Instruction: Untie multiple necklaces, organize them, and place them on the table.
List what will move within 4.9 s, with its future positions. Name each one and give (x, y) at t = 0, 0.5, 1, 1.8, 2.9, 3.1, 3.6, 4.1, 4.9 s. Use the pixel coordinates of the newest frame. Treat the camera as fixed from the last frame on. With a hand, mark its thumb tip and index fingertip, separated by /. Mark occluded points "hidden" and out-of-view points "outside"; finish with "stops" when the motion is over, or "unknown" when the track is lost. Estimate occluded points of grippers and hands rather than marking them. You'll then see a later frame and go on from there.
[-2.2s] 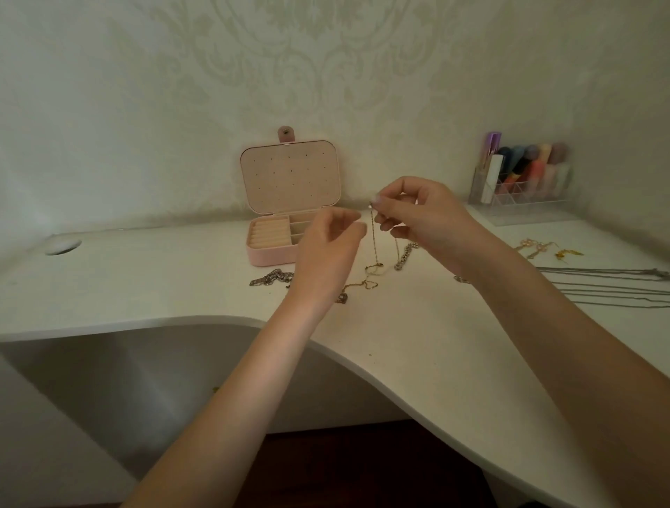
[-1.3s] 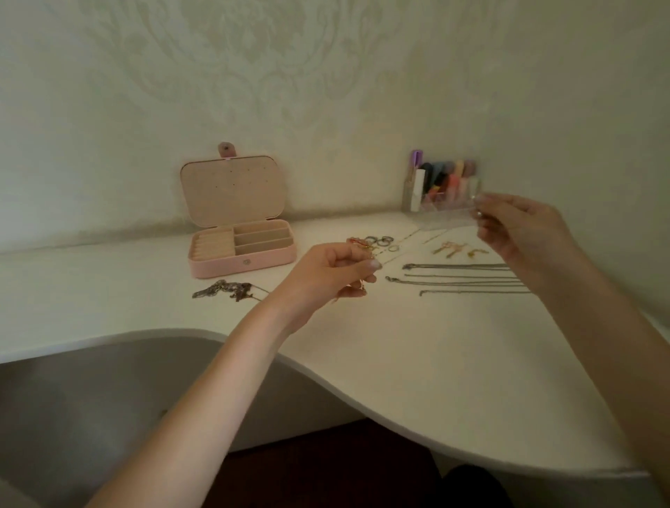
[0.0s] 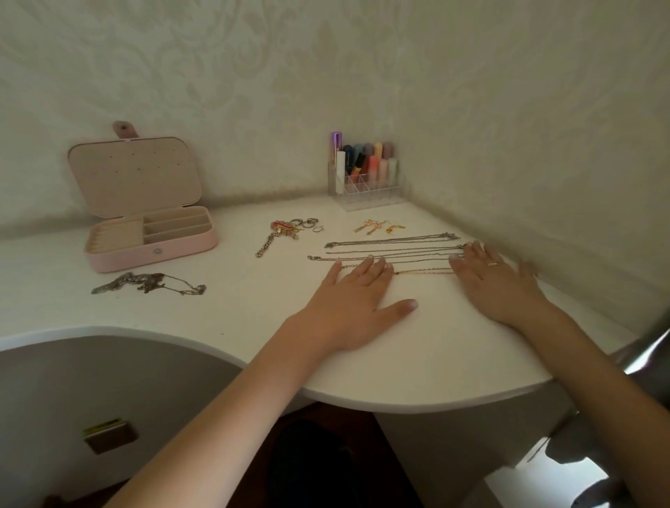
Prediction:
gold chain necklace: (424, 271) (374, 270) stops
tangled silver necklaces: (147, 283) (147, 283) (194, 277) (173, 279) (168, 279) (164, 281) (198, 269) (186, 270) (183, 273)
left hand: (412, 303)/(394, 262) (331, 267)/(338, 218) (186, 261)/(200, 262) (174, 242)/(176, 252) (116, 224)/(135, 235) (98, 223)/(113, 240) (188, 240)/(192, 223) (181, 228)/(186, 218) (176, 233)/(192, 219)
right hand: (453, 260)/(465, 244) (370, 249)/(369, 218) (201, 262)/(201, 258) (192, 249)/(189, 244) (227, 216)/(216, 214) (220, 219)/(205, 219) (209, 221)/(194, 218) (216, 222)/(207, 214) (191, 232)/(191, 235)

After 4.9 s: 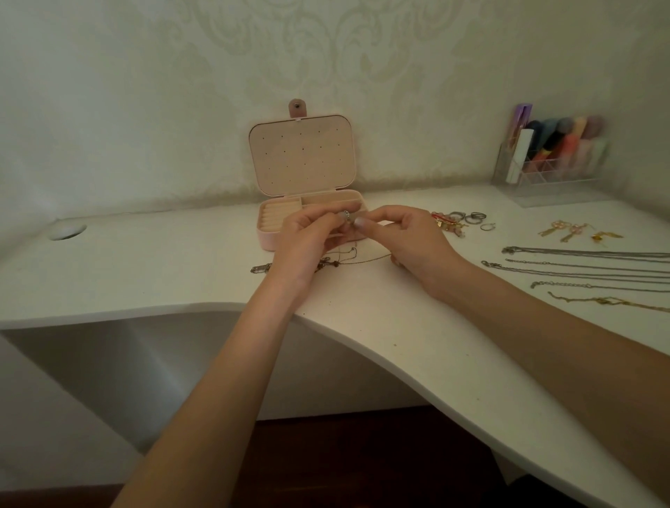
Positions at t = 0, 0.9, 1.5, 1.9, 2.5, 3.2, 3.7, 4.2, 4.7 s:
tangled silver necklaces: (333, 260) (331, 260) (341, 261) (333, 262) (332, 263) (330, 259) (331, 266) (347, 268) (350, 267)
left hand: (341, 219)/(360, 205) (332, 217)/(351, 211) (365, 219)/(364, 222) (345, 213)/(353, 221) (336, 205)/(346, 207) (334, 200)/(345, 214) (322, 191)/(332, 213) (279, 194)/(291, 180) (289, 196)/(289, 202)
right hand: (359, 220)/(355, 223) (350, 226)/(354, 236) (377, 214)/(384, 222) (374, 210)/(383, 227) (368, 203)/(354, 230) (396, 181)/(411, 218) (398, 179)/(399, 212) (409, 175)/(388, 184) (399, 195)/(400, 213)

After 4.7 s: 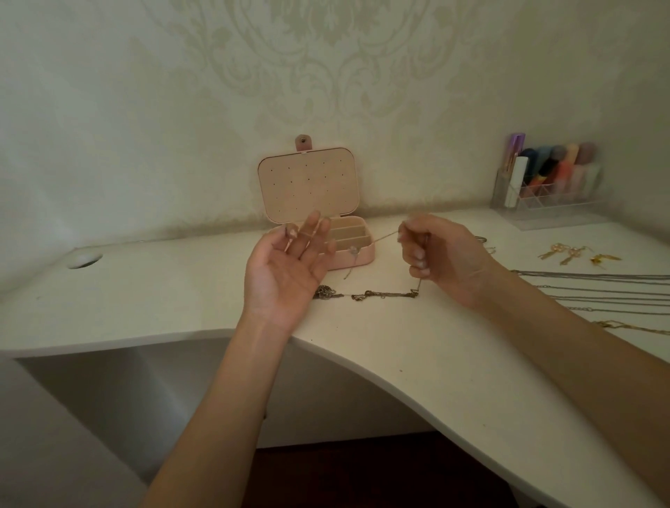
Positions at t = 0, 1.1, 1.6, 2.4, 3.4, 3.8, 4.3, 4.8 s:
tangled silver necklaces: (356, 293) (346, 302) (355, 294) (321, 289) (296, 289) (294, 291) (291, 292) (300, 292)
left hand: (296, 227)/(297, 233) (330, 226)/(346, 221) (298, 249)/(307, 261) (240, 229)/(247, 238) (227, 166)/(263, 207) (224, 170)/(259, 209) (232, 158)/(262, 200) (259, 165)/(287, 208)
right hand: (401, 223)/(402, 242) (329, 284)/(344, 283) (374, 228)/(372, 235) (412, 182)/(408, 196) (420, 197)/(398, 206) (407, 216)/(396, 211) (407, 247)/(402, 227) (425, 248)/(406, 232)

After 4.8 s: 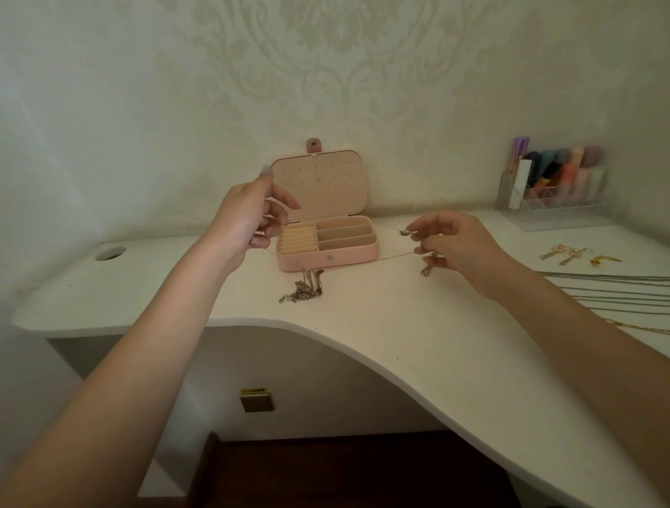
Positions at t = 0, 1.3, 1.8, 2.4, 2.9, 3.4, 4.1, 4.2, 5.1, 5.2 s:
tangled silver necklaces: (307, 285) (328, 292) (313, 291) stops
left hand: (272, 166)/(296, 207) (350, 253)/(352, 258) (411, 237)/(409, 242) (419, 234)/(413, 222) (414, 236)/(420, 227) (409, 227)/(410, 226) (403, 230)/(403, 229) (404, 231)/(406, 222) (396, 229)/(395, 223) (397, 229)/(396, 223)
right hand: (426, 246)/(408, 231) (409, 205)/(410, 205) (415, 214)/(418, 215) (416, 214)/(421, 224) (416, 220)/(420, 233) (413, 240)/(413, 251) (408, 234)/(409, 237) (407, 234)/(410, 237) (411, 245)/(416, 249) (411, 238)/(414, 243)

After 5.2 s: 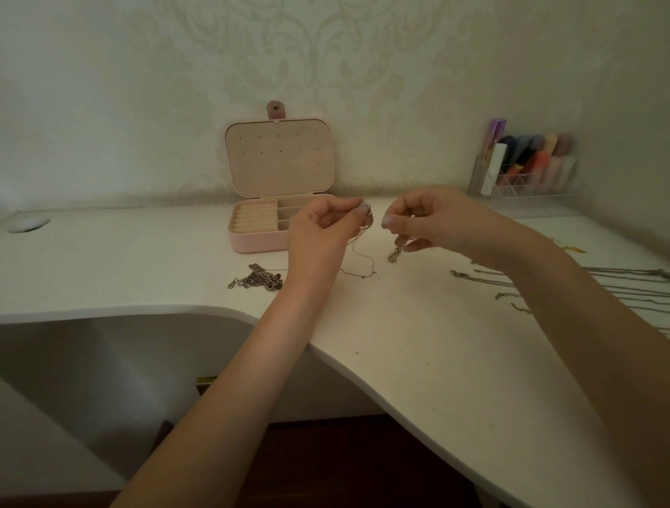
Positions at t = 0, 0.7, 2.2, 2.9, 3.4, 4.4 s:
tangled silver necklaces: (267, 278) (270, 279) (234, 269) (202, 231) (180, 232) (215, 250)
left hand: (364, 209)/(363, 202) (370, 212)/(371, 206) (242, 211)/(253, 231) (189, 220)/(172, 227) (182, 178)/(180, 198) (217, 233)/(220, 222)
right hand: (379, 219)/(382, 225) (371, 207)/(362, 211) (488, 175)/(461, 184) (502, 189)/(485, 209) (390, 260)/(377, 283) (248, 229)/(241, 229)

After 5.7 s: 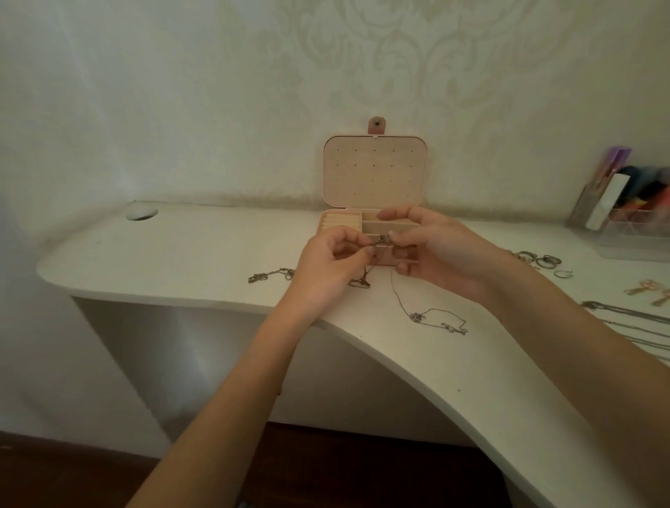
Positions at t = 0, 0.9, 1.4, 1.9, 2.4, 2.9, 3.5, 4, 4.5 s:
left hand: (374, 247)/(373, 246) (367, 249)/(363, 242) (363, 257)/(372, 245) (362, 254)/(378, 245) (360, 251)/(369, 238) (359, 248)/(372, 239) (377, 245)/(377, 249) (364, 252)/(365, 254) (350, 237)/(350, 239)
right hand: (386, 240)/(374, 218) (371, 249)/(373, 253) (374, 234)/(374, 246) (395, 218)/(384, 226) (383, 237)/(368, 240) (376, 241)/(378, 248) (378, 241)/(375, 254) (388, 233)/(389, 239) (407, 210)/(412, 217)

